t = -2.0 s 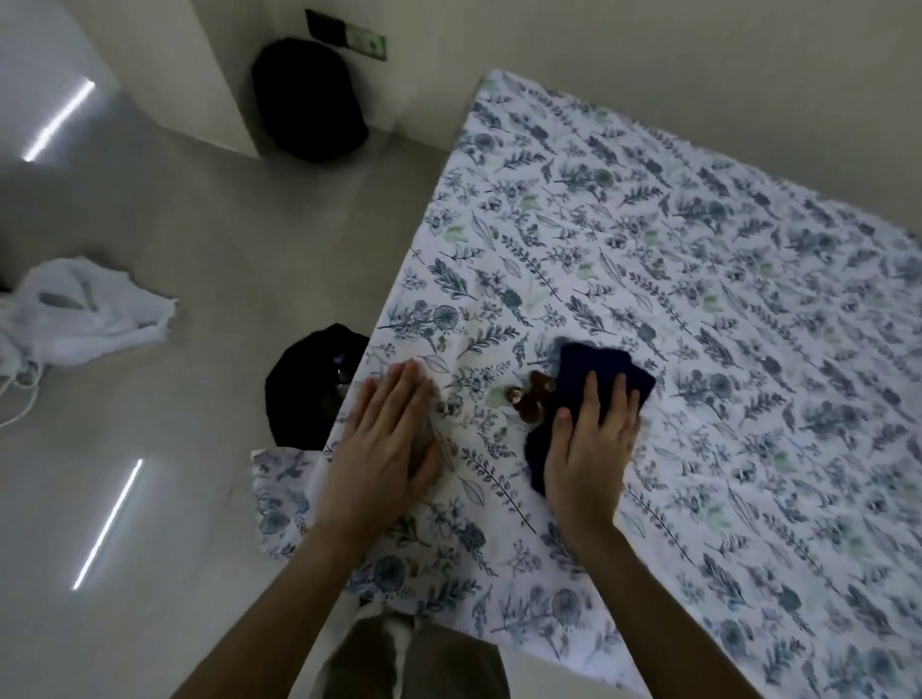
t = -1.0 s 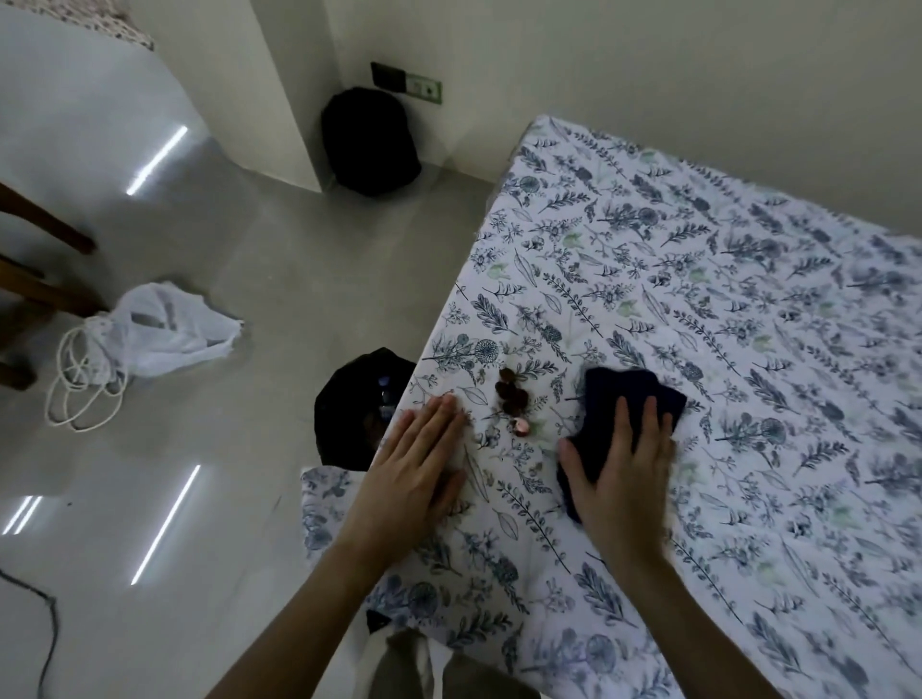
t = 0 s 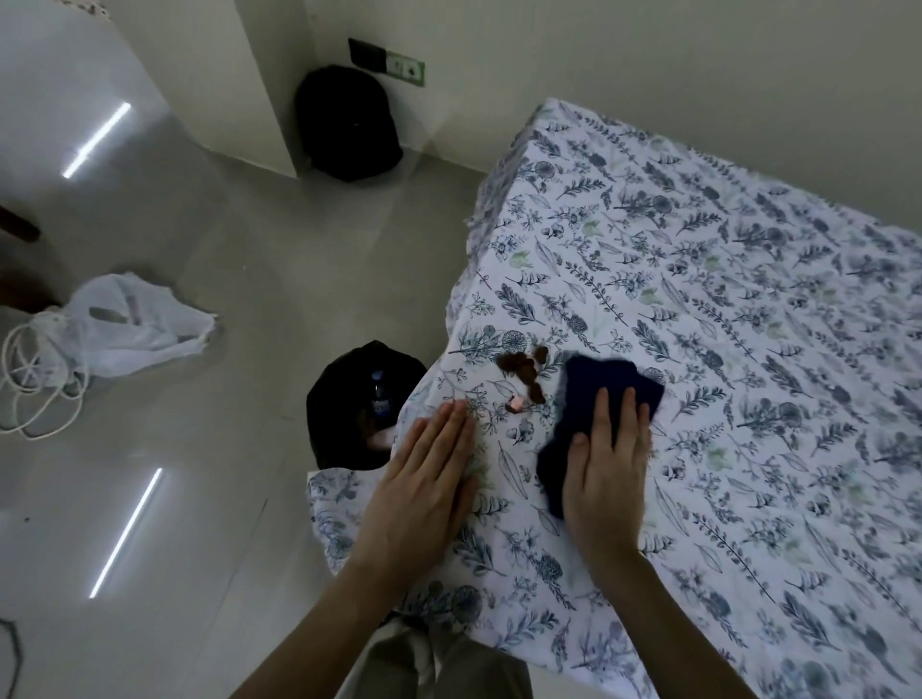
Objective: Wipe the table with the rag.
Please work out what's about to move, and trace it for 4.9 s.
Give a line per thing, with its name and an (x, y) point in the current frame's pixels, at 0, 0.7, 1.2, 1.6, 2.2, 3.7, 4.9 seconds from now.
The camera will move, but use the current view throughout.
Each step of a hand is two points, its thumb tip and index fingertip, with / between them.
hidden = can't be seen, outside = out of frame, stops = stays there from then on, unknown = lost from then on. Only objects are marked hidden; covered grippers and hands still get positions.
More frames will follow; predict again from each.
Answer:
dark blue rag: (595, 425) (560, 382) (475, 360) (544, 399) (577, 496) outside outside
brown and pink food scraps: (523, 378) (523, 378) (434, 370) hidden hidden hidden hidden
left hand: (474, 472)/(464, 414) (458, 472)/(455, 427) (445, 484)/(445, 436) (447, 491)/(443, 438) (469, 494)/(459, 443) outside outside
right hand: (579, 427)/(599, 389) (560, 392)/(565, 346) (466, 366)/(474, 324) (557, 419)/(562, 373) (573, 535)/(577, 475) outside outside

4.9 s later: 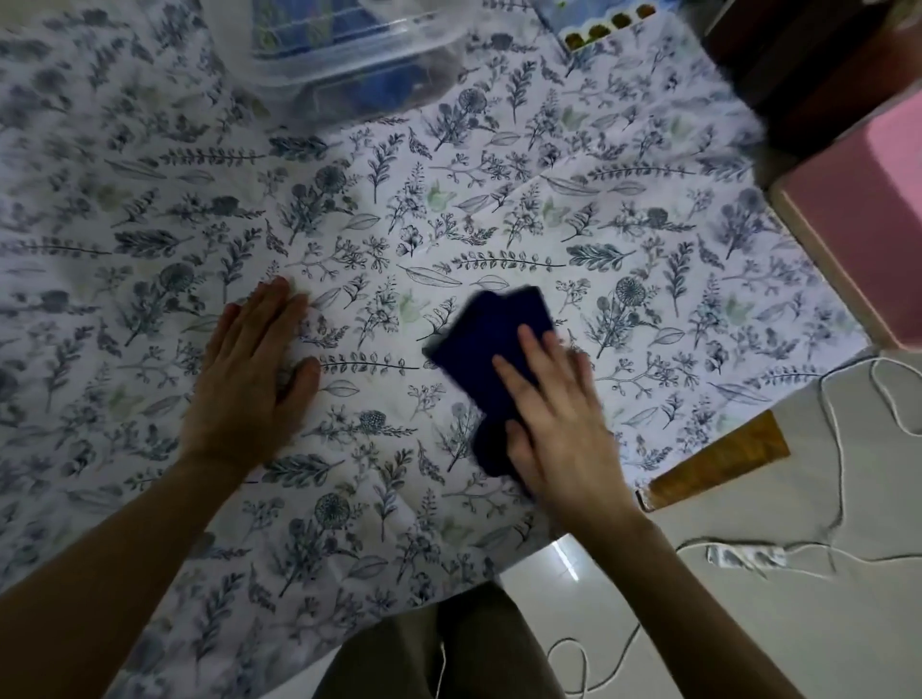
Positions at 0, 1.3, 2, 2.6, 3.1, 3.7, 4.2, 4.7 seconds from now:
dark blue rag: (500, 372) (601, 322) (376, 341) (635, 197) (483, 366) (480, 145) (569, 332) (372, 291)
left hand: (313, 357)/(295, 294) (284, 346)/(287, 294) (284, 347)/(292, 298) (287, 346)/(290, 298) (287, 347)/(289, 298) (286, 348)/(289, 297) (286, 346)/(288, 296) (266, 348)/(267, 302)
right hand: (512, 417)/(505, 356) (607, 339)/(598, 295) (375, 379)/(365, 325) (607, 206)/(637, 176) (523, 382)/(496, 338) (458, 169)/(470, 137) (587, 369)/(563, 320) (363, 335)/(361, 288)

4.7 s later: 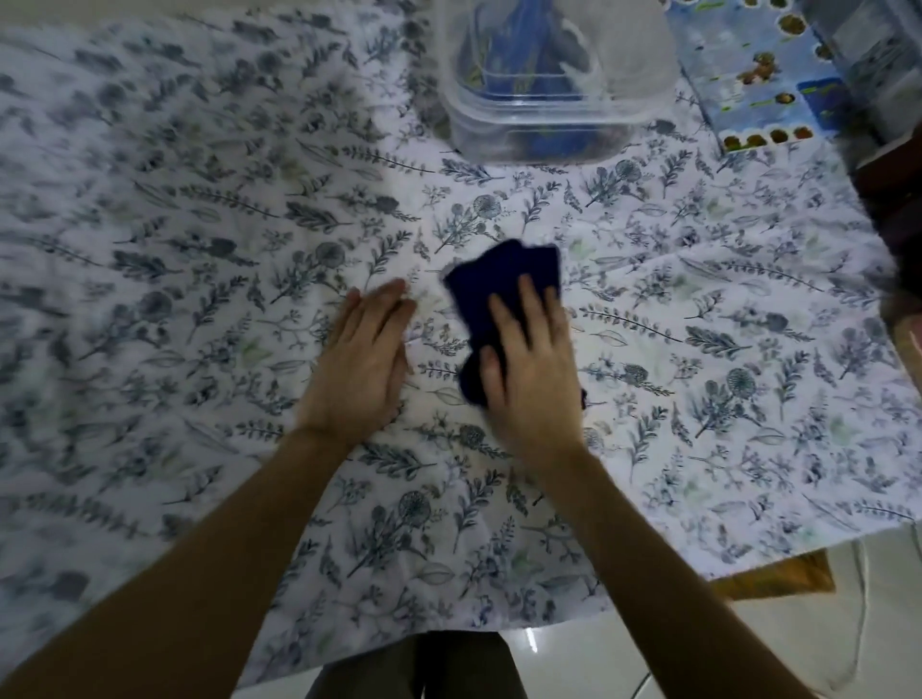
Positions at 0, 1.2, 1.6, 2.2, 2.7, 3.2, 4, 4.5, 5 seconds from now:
dark blue rag: (507, 317) (386, 456) (475, 283) (416, 442) (306, 328) (465, 335) (541, 464) (670, 293) (727, 376)
left hand: (396, 340)/(405, 299) (206, 371)/(211, 324) (205, 371)/(207, 325) (196, 370)/(205, 322) (194, 371)/(207, 324) (196, 372)/(205, 323) (402, 401)/(392, 362) (549, 383)/(491, 321) (499, 382)/(473, 328)
right hand: (490, 354)/(495, 310) (432, 492)/(401, 437) (440, 303)/(462, 261) (451, 473)/(413, 417) (289, 358)/(300, 303) (448, 362)/(456, 309) (581, 509)/(557, 449) (658, 327)/(658, 281) (755, 426)/(727, 375)

